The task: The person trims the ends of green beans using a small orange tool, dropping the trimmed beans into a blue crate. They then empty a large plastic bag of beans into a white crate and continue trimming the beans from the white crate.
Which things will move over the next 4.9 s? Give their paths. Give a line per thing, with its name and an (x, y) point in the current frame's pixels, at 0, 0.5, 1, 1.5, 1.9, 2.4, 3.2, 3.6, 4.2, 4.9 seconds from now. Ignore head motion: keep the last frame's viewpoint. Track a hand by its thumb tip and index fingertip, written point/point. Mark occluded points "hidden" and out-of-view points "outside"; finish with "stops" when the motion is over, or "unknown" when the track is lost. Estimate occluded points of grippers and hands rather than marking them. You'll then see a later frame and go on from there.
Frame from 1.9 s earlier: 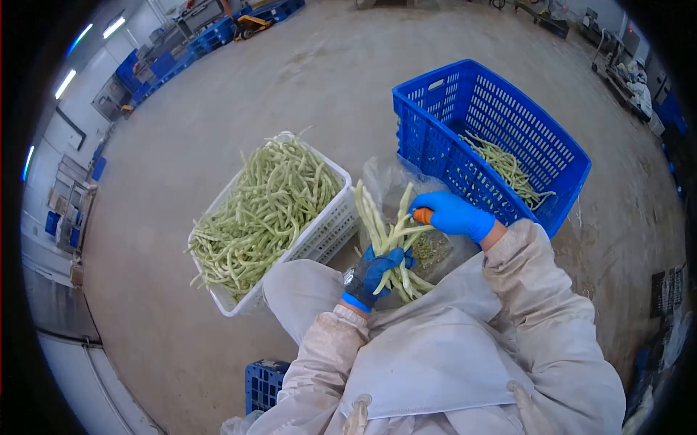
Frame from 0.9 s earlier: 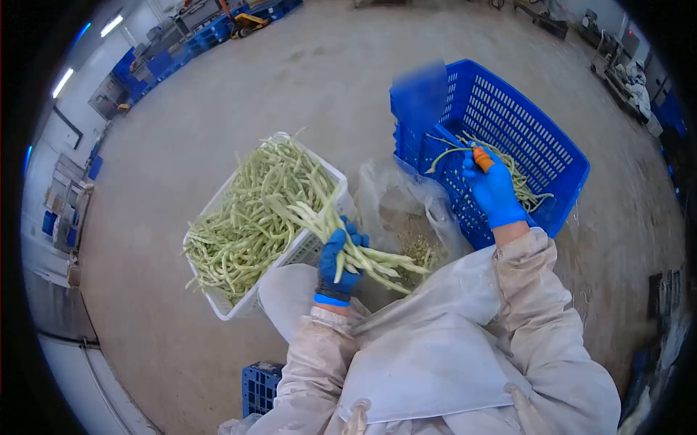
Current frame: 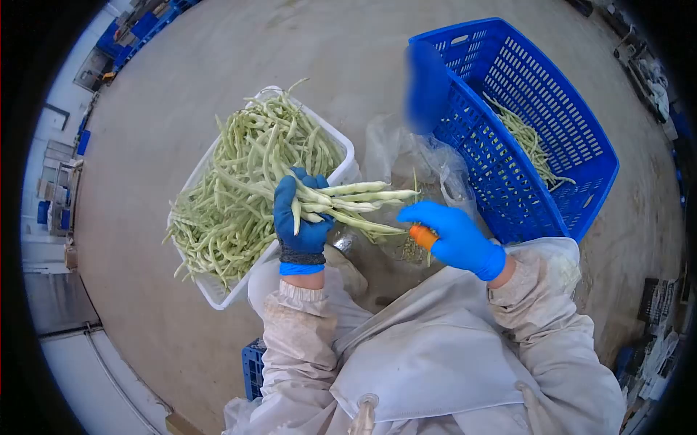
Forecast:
bunch of green beans: (307, 199) (319, 210) (340, 209) (347, 200) (340, 198) (344, 202) (413, 240) (398, 230) (393, 242) (401, 262)
small orange trimming tool: (423, 236) (419, 241) (441, 225) (435, 239) (411, 240) (435, 207) (469, 216) (464, 239) (458, 235) (452, 231)
left hand: (288, 183)/(295, 170) (294, 193)/(300, 184) (309, 192)/(320, 185) (319, 186)/(327, 180) (307, 185)/(320, 178) (305, 188)/(318, 179) (431, 245)/(434, 225) (418, 238)/(411, 225) (409, 253)/(415, 239) (412, 271)/(420, 249)
right hand: (419, 229)/(408, 216) (415, 240)/(409, 230) (436, 222)/(432, 219) (429, 229)/(426, 212) (404, 237)/(399, 221) (429, 208)/(430, 204) (461, 208)/(446, 206) (458, 238)/(433, 215) (449, 235)/(440, 228) (445, 230)/(444, 220)

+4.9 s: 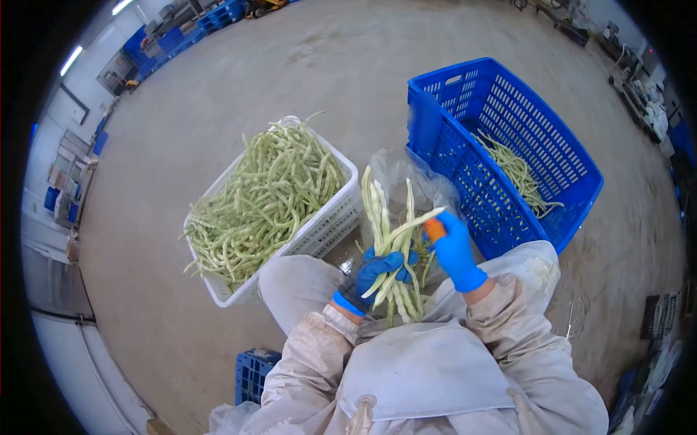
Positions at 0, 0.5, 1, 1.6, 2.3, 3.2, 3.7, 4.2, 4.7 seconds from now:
bunch of green beans: (390, 252) (381, 252) (399, 251) (385, 243) (396, 265) (412, 260) (421, 259) (393, 237) (376, 228)
small orange trimming tool: (433, 228) (418, 227) (423, 187) (456, 184) (448, 192) (464, 215) (471, 227) (528, 171) (445, 230)
left hand: (398, 257)/(407, 245) (381, 254)/(393, 236) (406, 264)/(414, 237) (399, 261)/(402, 231) (403, 295)/(413, 262) (414, 285)/(419, 260) (419, 285)/(423, 259) (406, 259)/(409, 235) (370, 211)/(380, 205)
right hand: (427, 227)/(426, 219) (412, 222)/(405, 214) (421, 177)/(416, 187) (447, 181)/(440, 159) (442, 193)/(433, 187) (460, 206)/(450, 201) (472, 228)/(466, 223) (514, 176)/(512, 168) (437, 226)/(431, 212)

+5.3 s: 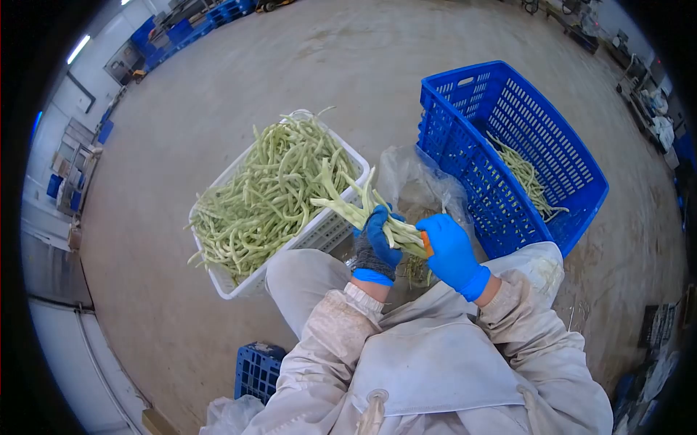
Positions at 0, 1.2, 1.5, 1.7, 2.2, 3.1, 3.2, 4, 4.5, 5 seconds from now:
bunch of green beans: (376, 221) (356, 201) (357, 200) (362, 199) (357, 181) (358, 176) (369, 178) (359, 174) (365, 186) (373, 197)
small orange trimming tool: (426, 244) (419, 252) (405, 244) (407, 241) (440, 225) (456, 228) (435, 221) (464, 221) (451, 210) (487, 195)
single green bean: hidden hidden hidden hidden hidden hidden hidden (379, 153) (391, 164) (408, 177)
left hand: (380, 210)/(384, 205) (370, 189)/(351, 175) (374, 188)/(346, 173) (380, 190)/(351, 173) (357, 167)/(358, 156) (363, 170)/(350, 154) (365, 166)/(361, 152) (337, 157)/(350, 143) (341, 167)/(352, 150) (359, 182)/(359, 156)
right hand: (427, 240)/(421, 231) (413, 249)/(408, 237) (396, 242)/(390, 239) (400, 239)/(394, 237) (434, 221)/(431, 201) (455, 220)/(454, 211) (432, 218)/(429, 204) (461, 214)/(459, 203) (447, 206)/(437, 198) (479, 192)/(477, 185)

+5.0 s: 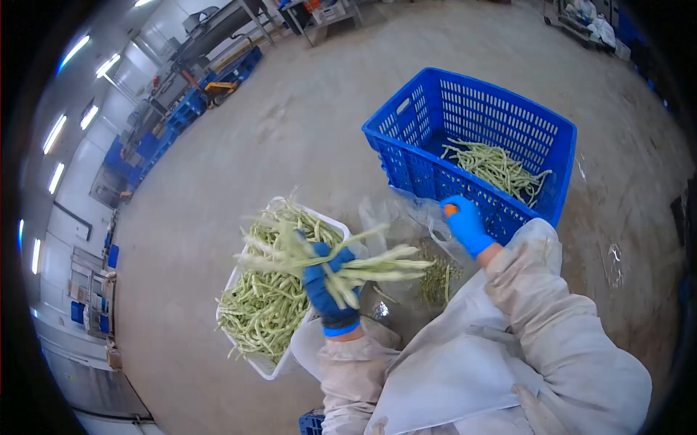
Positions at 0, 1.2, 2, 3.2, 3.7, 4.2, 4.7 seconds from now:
bunch of green beans: (332, 268) (346, 268) (351, 264) (372, 257) (374, 259) (359, 263) (378, 268)
small orange trimming tool: (450, 210) (402, 237) (460, 157) (423, 265) (432, 246) (425, 268) hidden
single green bean: (354, 239) (350, 245) (409, 159) hidden hidden hidden hidden
single green bean: hidden hidden hidden (388, 254) (401, 260) (384, 258) (398, 285)
left hand: (315, 261)/(310, 239) (323, 257)/(327, 240) (342, 251)/(341, 238) (364, 248)/(363, 232) (378, 257)/(374, 243) (355, 253)/(357, 249) (380, 263)/(380, 250)
right hand: (441, 211)/(437, 205) (398, 237)/(385, 224) (452, 158)/(442, 146) (412, 266)/(404, 252) (424, 252)/(410, 257) (423, 267)/(411, 259) (433, 295)/(417, 295)

